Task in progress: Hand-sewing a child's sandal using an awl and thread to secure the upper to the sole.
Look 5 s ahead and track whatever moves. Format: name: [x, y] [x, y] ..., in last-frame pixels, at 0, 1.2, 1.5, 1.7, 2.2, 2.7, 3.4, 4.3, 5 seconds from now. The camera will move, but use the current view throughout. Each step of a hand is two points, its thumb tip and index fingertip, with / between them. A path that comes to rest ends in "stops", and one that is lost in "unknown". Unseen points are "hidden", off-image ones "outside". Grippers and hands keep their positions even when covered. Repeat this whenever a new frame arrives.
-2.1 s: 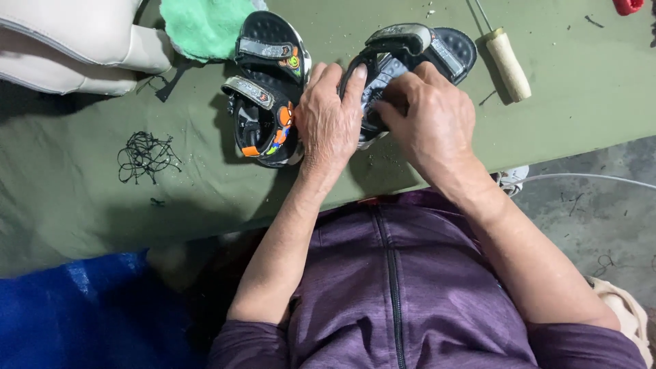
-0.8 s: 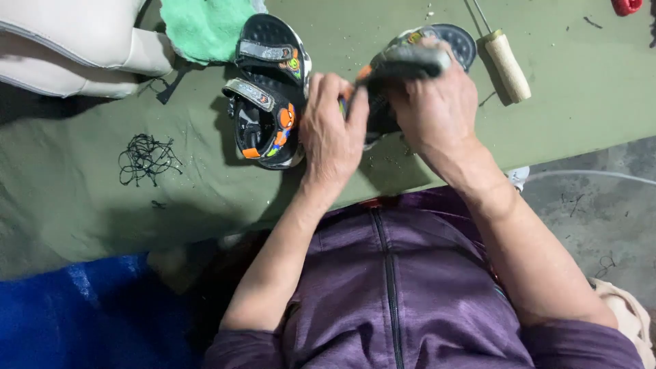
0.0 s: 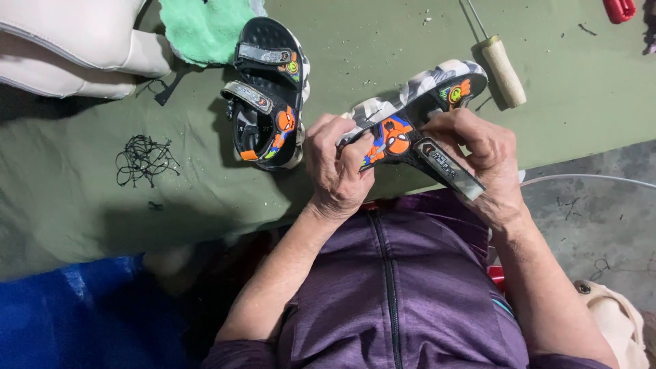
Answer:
child's black sandal with Spider-Man strap: [408, 121] [399, 113] [394, 112] [396, 111] [403, 109] [409, 116] [412, 152] [386, 102] [385, 83]
left hand: [364, 136]/[370, 138] [364, 102]/[357, 109] [359, 100]/[351, 111] [359, 98]/[350, 110] [368, 98]/[359, 112] [376, 107]/[366, 118] [377, 161]/[378, 171] [353, 93]/[345, 99] [350, 79]/[344, 77]
right hand: [429, 131]/[422, 129] [387, 130]/[412, 124] [399, 110]/[402, 115] [411, 105]/[414, 109] [416, 97]/[416, 102] [405, 106]/[406, 108] [430, 142]/[435, 144] [457, 78]/[462, 82] [388, 86]/[391, 80]

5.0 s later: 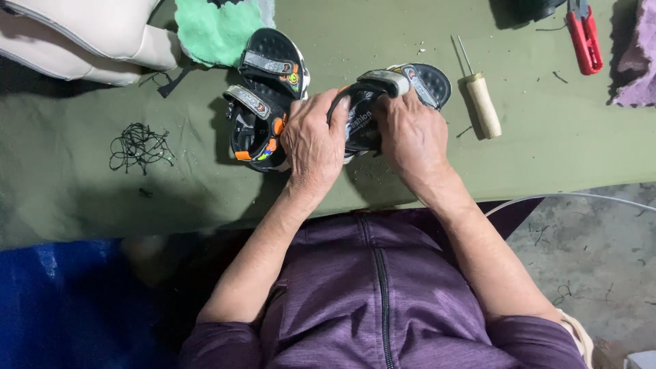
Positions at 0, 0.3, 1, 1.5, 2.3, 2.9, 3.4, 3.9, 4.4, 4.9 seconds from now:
child's black sandal with Spider-Man strap: [377, 105] [378, 105] [386, 111] [387, 122] [387, 122] [387, 112] stops
awl with wooden handle: [480, 97] [480, 97] [480, 97] [480, 97] [476, 92] [444, 158] [415, 135] [409, 131] stops
left hand: [346, 98]/[341, 95] [337, 100]/[337, 108] [350, 115]/[352, 114] [335, 118]/[343, 126] [356, 103]/[345, 105] [352, 99]/[347, 96] stops
right hand: [380, 107]/[383, 102] [383, 114]/[386, 113] [387, 135]/[389, 132] [393, 128]/[402, 125] [471, 107]/[490, 91] [454, 172]/[446, 140] [407, 145]/[409, 130] [405, 142]/[404, 126] stops

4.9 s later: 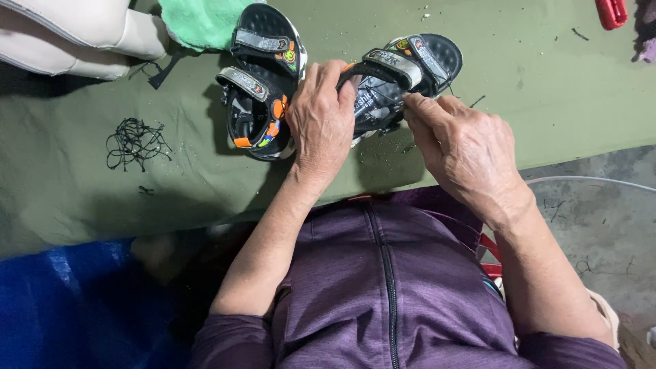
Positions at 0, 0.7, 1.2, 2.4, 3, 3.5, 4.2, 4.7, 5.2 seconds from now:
child's black sandal with Spider-Man strap: [386, 86] [386, 86] [389, 81] [390, 66] [388, 61] [388, 56] [377, 94] [399, 106] [382, 96]
awl with wooden handle: [412, 106] [395, 113] [396, 114] [397, 119] [395, 108] [395, 120] [413, 153] [414, 163] [432, 178]
left hand: [356, 76]/[346, 72] [349, 110]/[355, 93] [347, 101]/[354, 90] [348, 86]/[359, 79] [348, 83]/[358, 76] [351, 84]/[360, 74] [359, 127]/[337, 124] [353, 128]/[349, 118] [346, 112]/[353, 115]
right hand: [407, 117]/[406, 101] [402, 122]/[402, 114] [407, 127]/[400, 119] [405, 131]/[405, 133] [399, 109]/[401, 128] [406, 129]/[403, 123] [418, 154]/[430, 157] [420, 159]/[433, 178] [429, 190]/[427, 172]

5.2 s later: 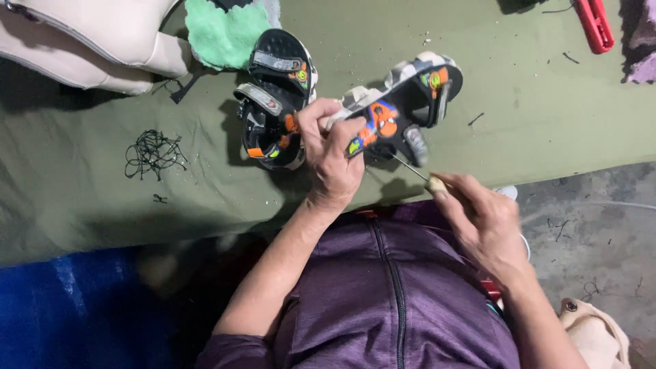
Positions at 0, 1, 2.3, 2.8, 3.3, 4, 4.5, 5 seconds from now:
child's black sandal with Spider-Man strap: [390, 110] [402, 125] [403, 127] [401, 127] [398, 122] [383, 132] [385, 153] [394, 165]
awl with wooden handle: [437, 186] [429, 160] [427, 165] [421, 162] [421, 154] [494, 72] [496, 84] [496, 84]
black sewing thread: hidden [379, 128] [380, 132] [380, 129] [374, 123] [348, 113] hidden hidden
left hand: [356, 125]/[364, 127] [370, 142]/[382, 146] [370, 145]/[382, 150] [373, 147]/[384, 148] [369, 143]/[380, 142] [335, 140]/[337, 136] [357, 146]/[358, 122] [376, 135]/[368, 129]
right hand: [434, 197]/[431, 180] [437, 172]/[437, 151] [436, 177]/[435, 156] [431, 171]/[432, 153] [429, 163]/[430, 143] [496, 95]/[508, 65] [392, 112]/[390, 95] [382, 121]/[381, 131]

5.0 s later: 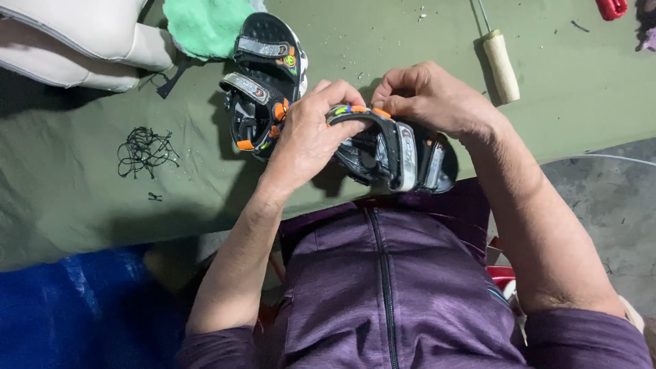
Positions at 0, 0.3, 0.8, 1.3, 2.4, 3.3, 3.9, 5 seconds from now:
child's black sandal with Spider-Man strap: [390, 152] [402, 153] [398, 162] [396, 174] [399, 183] [393, 186] [400, 187] [422, 213]
black sewing thread: hidden hidden hidden hidden [382, 188] [381, 184] [387, 192] [411, 222]
left hand: [369, 121]/[361, 115] [363, 108]/[355, 119] [360, 119]/[365, 120] [359, 122]/[363, 121] [379, 131]/[361, 146] [372, 134]/[358, 151] [372, 138]/[362, 146] [399, 159]/[385, 164]
right hand: [376, 106]/[375, 117] [373, 102]/[372, 122] [363, 129]/[367, 141] [368, 125]/[367, 146] [381, 152]/[387, 150] [370, 143]/[367, 151] [379, 163]/[376, 149] [394, 166]/[393, 162]

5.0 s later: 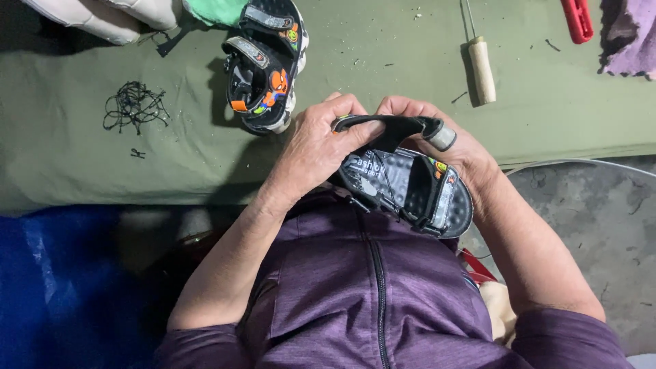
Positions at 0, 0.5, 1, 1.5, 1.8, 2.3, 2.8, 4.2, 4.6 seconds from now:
child's black sandal with Spider-Man strap: [398, 179] [416, 183] [389, 164] [387, 139] [387, 86] [377, 59] [367, 53] [375, 60] [374, 60]
awl with wooden handle: [481, 63] [481, 63] [481, 63] [481, 63] [481, 63] [481, 63] [481, 63] [481, 63] [486, 75]
black sewing thread: [386, 184] [401, 188] [381, 173] [378, 144] [382, 93] [370, 77] [365, 64] [403, 99] [403, 99]
left hand: [382, 122]/[369, 130] [396, 125]/[379, 133] [361, 105]/[350, 118] [360, 92]/[365, 90] [353, 60]/[356, 51] [343, 43]/[344, 32] [329, 36]/[330, 25] [338, 46]/[329, 58] [339, 45]/[330, 58]
right hand: [377, 133]/[377, 132] [402, 137]/[390, 127] [373, 102]/[368, 100] [378, 53]/[379, 64] [479, 26]/[516, 4] [388, 63]/[389, 56] [388, 76]/[389, 76] [467, 63]/[503, 28] [492, 62]/[482, 68]

